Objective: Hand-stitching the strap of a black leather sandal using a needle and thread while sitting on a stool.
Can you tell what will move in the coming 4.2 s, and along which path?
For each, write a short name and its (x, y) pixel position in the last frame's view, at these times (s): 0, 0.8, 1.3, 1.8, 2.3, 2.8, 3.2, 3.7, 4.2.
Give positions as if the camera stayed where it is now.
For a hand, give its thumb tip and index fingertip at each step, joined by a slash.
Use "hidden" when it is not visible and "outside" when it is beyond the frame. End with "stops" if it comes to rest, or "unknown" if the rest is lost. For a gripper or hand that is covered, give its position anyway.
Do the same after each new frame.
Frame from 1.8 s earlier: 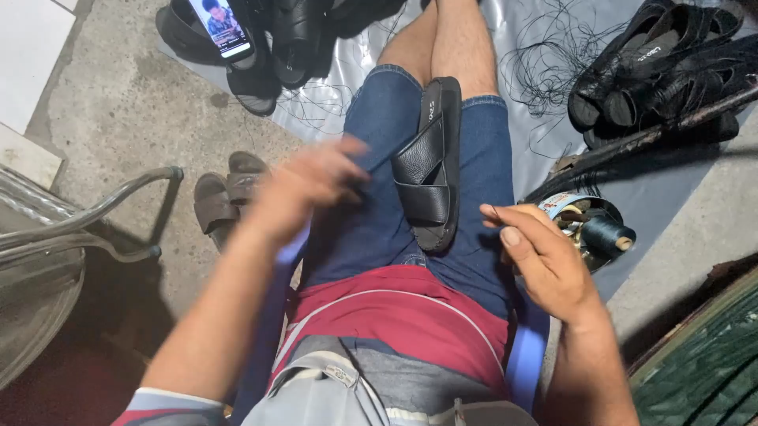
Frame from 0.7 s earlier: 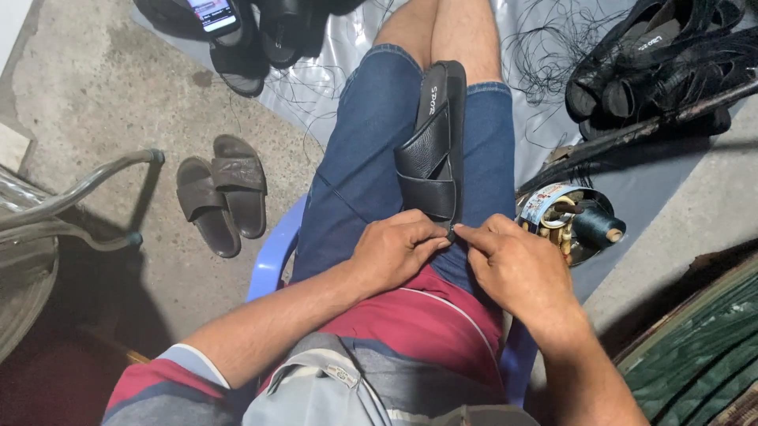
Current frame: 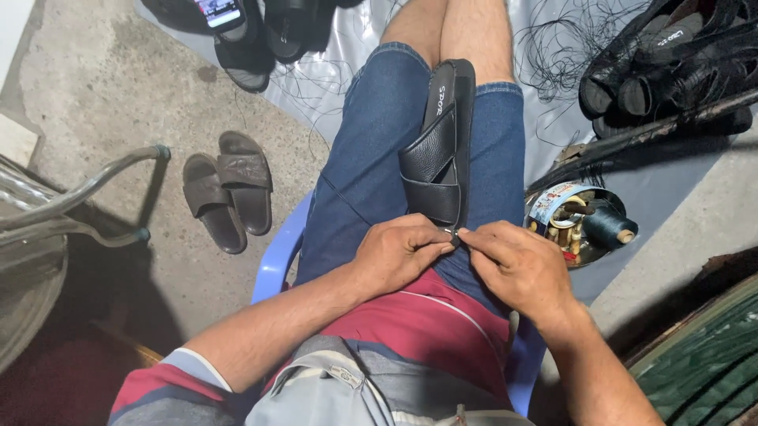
brass-handled stitching awl: (467, 237) (470, 237) (516, 255) (505, 249) (466, 240) (486, 243) (501, 246) (502, 244) (512, 255)
black stitching thread: (346, 199) (451, 231) (475, 238) (463, 244) (437, 234) (575, 232) (462, 242) (456, 238) (466, 252)
left hand: (448, 245)/(452, 239) (437, 248)/(454, 219) (434, 236)/(461, 220) (432, 254)/(447, 213) (431, 236)/(435, 200) (416, 236)/(419, 219) (425, 242)/(428, 250) (438, 239)/(441, 228) (456, 261)/(461, 256)
right hand: (473, 248)/(463, 235) (474, 248)/(462, 236) (493, 278)/(488, 233) (477, 244)/(479, 254) (442, 241)/(438, 230) (741, 257)/(732, 247) (471, 242)/(468, 235) (469, 238)/(465, 234) (474, 263)/(463, 249)

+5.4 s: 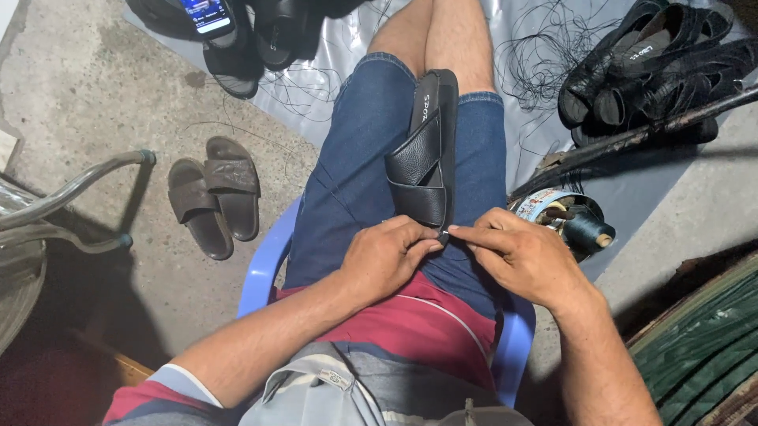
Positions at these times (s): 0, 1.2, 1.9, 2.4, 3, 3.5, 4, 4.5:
brass-handled stitching awl: (457, 234) (456, 234) (453, 236) (459, 233) (453, 233) (448, 232) (472, 235) (498, 237)
black stitching thread: (348, 204) (349, 208) (352, 207) (447, 231) (434, 228) (426, 228) (471, 233) (453, 230)
left hand: (437, 243)/(434, 239) (437, 246)/(440, 239) (433, 244)/(437, 237) (437, 237)/(447, 226) (426, 239)/(435, 211) (413, 231)/(416, 212) (437, 225)/(456, 208) (423, 250)/(438, 211)
right hand: (474, 245)/(452, 234) (472, 246)/(454, 236) (459, 246)/(450, 236) (461, 247)/(451, 237) (457, 243)/(448, 234) (454, 243)/(445, 235) (523, 249)/(493, 222) (468, 231)/(469, 225)

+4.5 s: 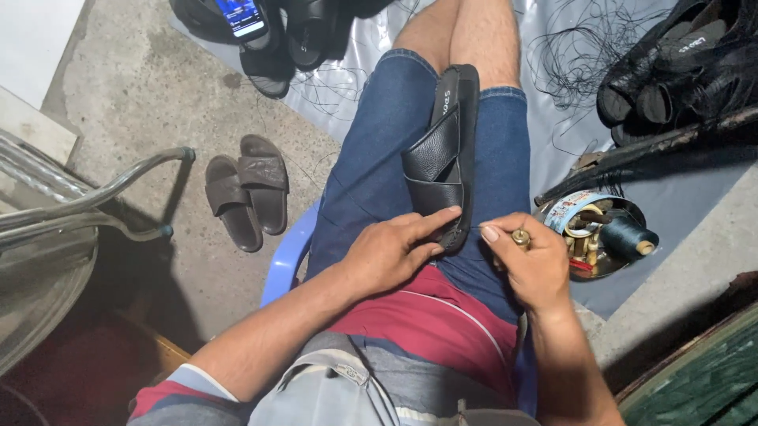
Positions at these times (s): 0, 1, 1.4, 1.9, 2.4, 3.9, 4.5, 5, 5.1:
brass-handled stitching awl: (519, 238) (507, 240) (502, 242) (510, 235) (504, 238) (474, 227) stops
black stitching thread: (471, 228) (518, 230) (457, 237) (469, 234) (454, 232) (361, 210) stops
left hand: (439, 247)/(455, 208) (426, 235)/(434, 233) (415, 231)/(419, 230) (397, 290)/(415, 303) (441, 233)/(444, 225) (448, 237)/(448, 232) (457, 240)/(461, 234) stops
right hand: (488, 230)/(489, 225) (738, 195)/(747, 177) (476, 244)/(472, 234) (480, 234)/(475, 229) (470, 236)/(465, 230) (493, 238)/(469, 227) (493, 242)/(475, 230) (486, 237)/(472, 229) (483, 235)/(470, 229)

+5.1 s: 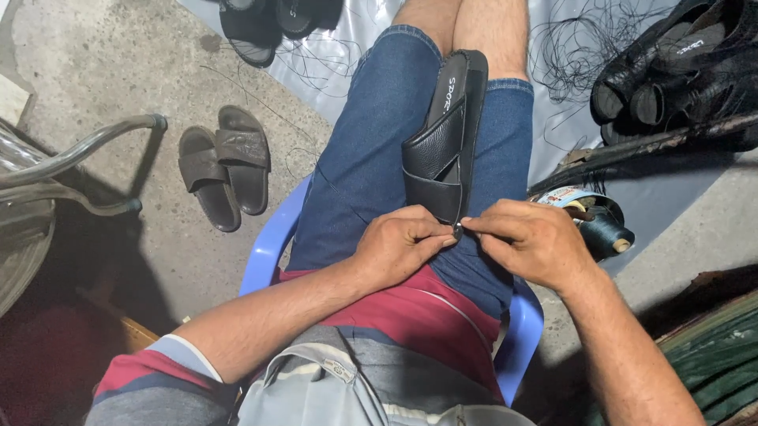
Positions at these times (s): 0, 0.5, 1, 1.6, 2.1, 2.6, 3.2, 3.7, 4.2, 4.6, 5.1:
brass-handled stitching awl: (470, 225) (469, 224) (470, 225) (469, 227) (517, 242) (507, 232) (534, 219) (483, 228) (475, 225) stops
black stitching thread: (353, 200) (344, 197) (456, 223) (449, 222) (474, 230) (456, 233) (476, 229) (415, 226) (328, 220) (328, 219) (335, 222)
left hand: (451, 237)/(455, 229) (432, 238)/(431, 238) (445, 226)/(456, 220) (439, 231)/(461, 208) (436, 220)/(459, 202) (431, 246)/(440, 207) (357, 207)/(364, 200) (407, 239)/(419, 214) (446, 232)/(443, 224) (444, 231)/(447, 225) (453, 237)/(457, 231)
right hand: (478, 232)/(465, 226) (471, 238)/(463, 226) (470, 234)/(464, 226) (475, 240)/(464, 227) (485, 256)/(483, 217) (470, 227)/(465, 227) (505, 212)/(499, 196) (489, 245)/(475, 222) (491, 239)/(469, 226) (493, 239)/(468, 224) (487, 250)/(472, 230)

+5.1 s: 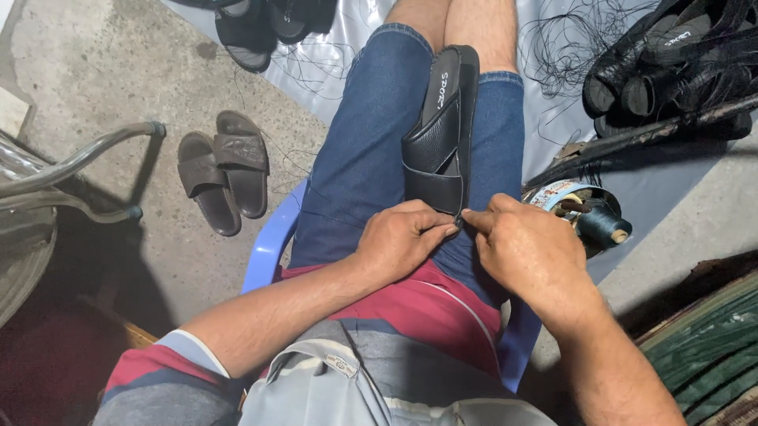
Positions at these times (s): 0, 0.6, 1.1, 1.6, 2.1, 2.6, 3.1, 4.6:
left hand: (447, 227)/(452, 221) (444, 227)/(448, 220) (442, 225)/(447, 217) (442, 224)/(448, 217) (443, 224)/(448, 218) (446, 228)/(451, 222) (445, 228)/(450, 222) (426, 232)/(425, 226)

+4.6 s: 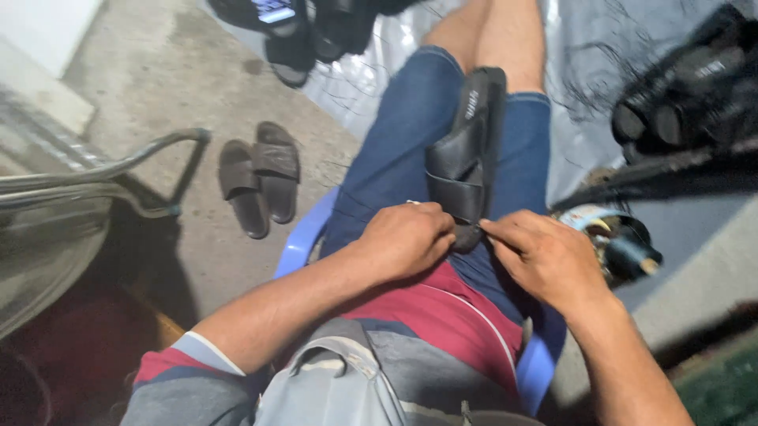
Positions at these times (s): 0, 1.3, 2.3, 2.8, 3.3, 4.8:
brass-handled stitching awl: (487, 227) (489, 229) (491, 226) (513, 233) (534, 240) (487, 226)
black stitching thread: hidden (471, 232) (462, 226) (502, 232) (481, 229) (459, 221)
left hand: (451, 238)/(449, 234) (459, 242)/(459, 234) (449, 233)/(441, 214) (474, 214)/(485, 204) (443, 215)/(455, 207) (458, 219)/(455, 203)
right hand: (496, 242)/(483, 228) (493, 240)/(483, 226) (490, 234)/(479, 225) (563, 260)/(526, 228) (498, 241)/(501, 229) (467, 224)/(458, 217)

